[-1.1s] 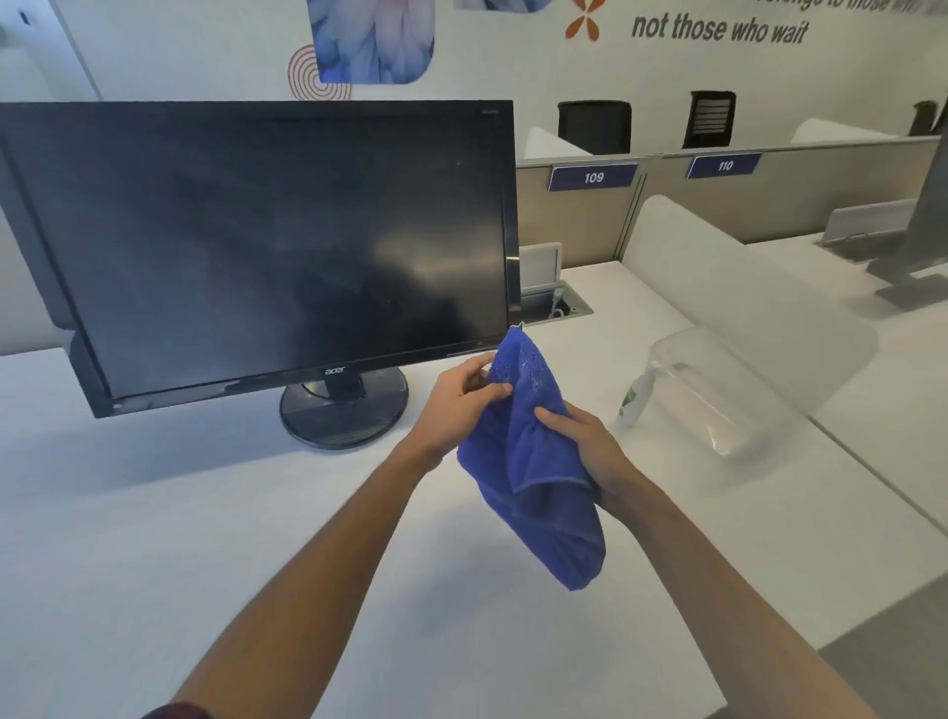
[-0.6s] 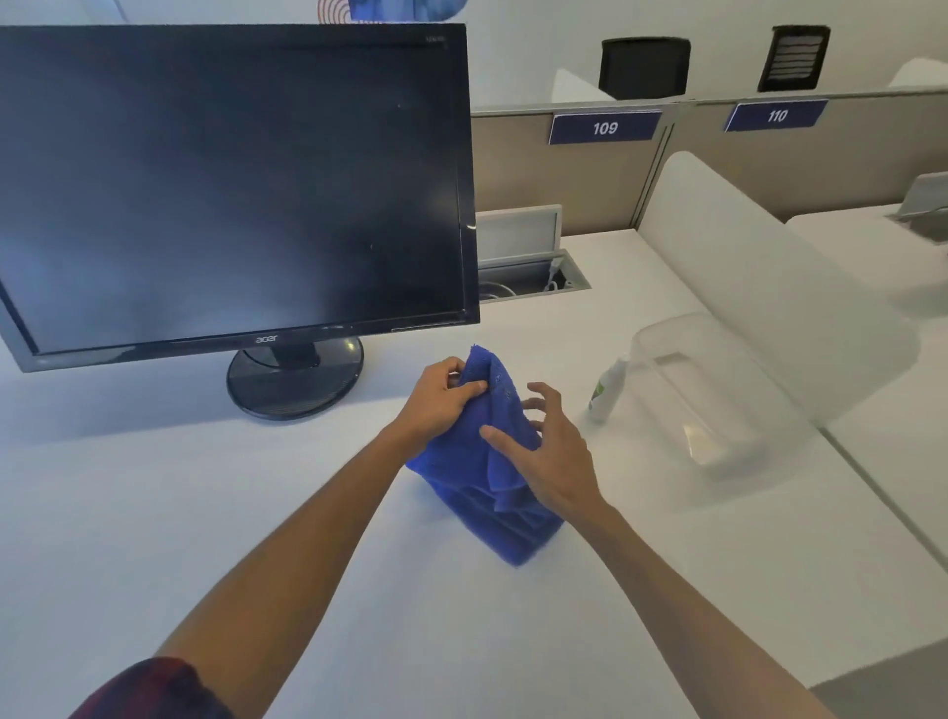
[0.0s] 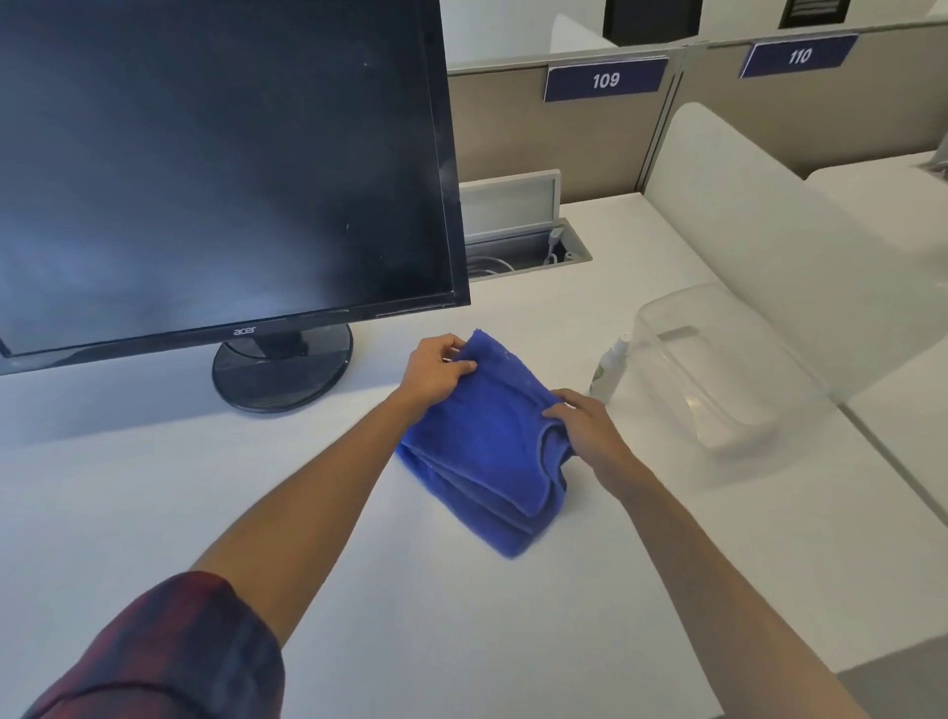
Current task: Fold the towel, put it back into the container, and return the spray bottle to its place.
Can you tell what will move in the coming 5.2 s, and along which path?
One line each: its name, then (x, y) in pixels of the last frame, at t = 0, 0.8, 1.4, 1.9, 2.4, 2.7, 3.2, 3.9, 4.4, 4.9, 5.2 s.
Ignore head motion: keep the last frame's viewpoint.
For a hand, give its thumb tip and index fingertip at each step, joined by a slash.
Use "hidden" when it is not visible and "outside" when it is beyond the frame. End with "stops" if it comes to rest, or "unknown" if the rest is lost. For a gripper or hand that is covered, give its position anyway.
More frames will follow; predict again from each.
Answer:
blue towel: (486, 442) (488, 439) (506, 453) (513, 468) (629, 413) (756, 335) (709, 353) (698, 356) (697, 365) (713, 369) (713, 369)
left hand: (474, 362)/(476, 355) (467, 378)/(454, 371) (460, 455)/(456, 436) (461, 455)/(446, 417) (477, 448)/(461, 409) (491, 451)/(474, 408) stops
right hand: (548, 411)/(534, 405) (533, 446)/(521, 416) (531, 490)/(543, 481) (519, 456)/(539, 441) (656, 392)/(665, 364) (773, 312)/(775, 278) (716, 365)/(729, 346) (688, 337)/(679, 340) (697, 361)/(713, 362) (601, 353)/(617, 330) (605, 332)/(617, 326)

